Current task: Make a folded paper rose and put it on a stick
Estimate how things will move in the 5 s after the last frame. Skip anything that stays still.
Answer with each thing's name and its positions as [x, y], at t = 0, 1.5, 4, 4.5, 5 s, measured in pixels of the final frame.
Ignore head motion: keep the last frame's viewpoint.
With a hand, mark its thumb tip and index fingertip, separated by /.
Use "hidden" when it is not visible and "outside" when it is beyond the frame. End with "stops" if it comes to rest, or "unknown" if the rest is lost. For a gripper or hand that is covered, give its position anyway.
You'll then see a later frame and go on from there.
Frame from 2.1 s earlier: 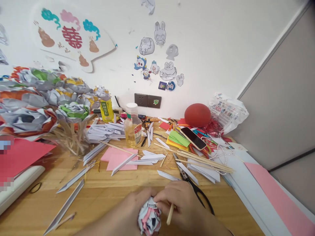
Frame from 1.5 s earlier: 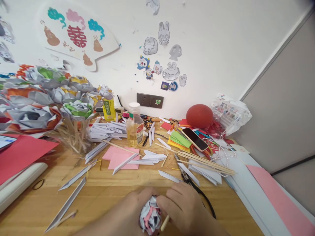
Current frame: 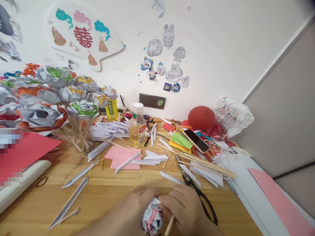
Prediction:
short wooden stick: [170, 225] [173, 228] hidden hidden [173, 209]
left hand: [155, 225]/[161, 208] [148, 228]/[159, 209] unknown

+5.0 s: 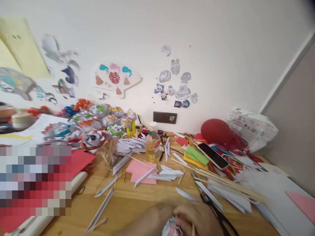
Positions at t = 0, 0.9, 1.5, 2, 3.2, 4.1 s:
pink and white paper rose: [172, 228] outside [168, 205] [171, 208] [171, 195] [169, 195]
short wooden stick: [193, 229] outside [197, 213] [198, 212] [194, 227] [188, 230]
left hand: outside/[184, 234] outside/[182, 234] [177, 230]/[172, 197] outside/[176, 197] [175, 202]/[173, 190] [171, 201]/[167, 190]
right hand: [176, 219]/[174, 219] [177, 221]/[177, 228] [181, 207]/[176, 205] [180, 202]/[172, 201] [178, 204]/[175, 200] [179, 206]/[175, 210]

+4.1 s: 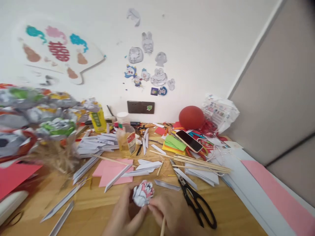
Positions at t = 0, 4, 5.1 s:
pink and white paper rose: [143, 193] hidden [151, 185]
short wooden stick: [163, 226] [180, 196] [174, 192]
right hand: [153, 204]/[150, 208] [164, 185]/[160, 187] [159, 187]/[162, 193]

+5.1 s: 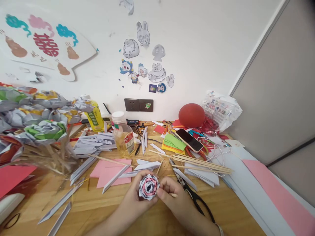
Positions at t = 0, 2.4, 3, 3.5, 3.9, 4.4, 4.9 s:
pink and white paper rose: [149, 187] hidden hidden hidden hidden [149, 193] [142, 188]
short wooden stick: [173, 195] hidden hidden hidden hidden [173, 185] [149, 208]

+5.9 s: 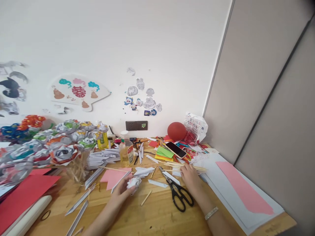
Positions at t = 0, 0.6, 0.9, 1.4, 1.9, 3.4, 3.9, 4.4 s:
pink and white paper rose: [134, 184] [129, 184] [126, 183] [125, 183] [126, 184] [126, 184] [129, 185] [132, 189]
long wooden stick: [190, 168] [162, 182] [158, 184] [164, 184] [155, 183] hidden hidden [163, 186]
left hand: [134, 184]/[134, 175] [123, 179]/[131, 176] [121, 180]/[128, 174] [123, 182]/[128, 177] [125, 182]/[129, 178] [129, 183]/[127, 182] [130, 183]/[129, 184] [134, 188]/[132, 184]
right hand: [184, 171]/[181, 172] [166, 181]/[161, 183] [157, 184]/[152, 185] [156, 184]/[156, 191] [156, 180]/[155, 189] unknown

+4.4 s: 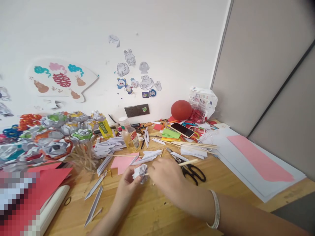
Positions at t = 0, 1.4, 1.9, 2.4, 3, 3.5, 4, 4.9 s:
pink and white paper rose: [140, 173] [131, 176] [140, 175] [131, 176] [129, 176] [122, 161] [124, 156] [132, 147]
long wooden stick: [171, 167] hidden hidden hidden hidden [145, 177] [149, 176] [129, 166]
left hand: [142, 173]/[140, 168] [152, 178]/[138, 159] [152, 195]/[132, 149] [135, 202]/[133, 158] [137, 196]/[128, 152] [130, 155]/[125, 145] [120, 155]/[123, 144] [71, 183]/[88, 163]
right hand: [154, 170]/[153, 174] [151, 180]/[147, 189] unknown

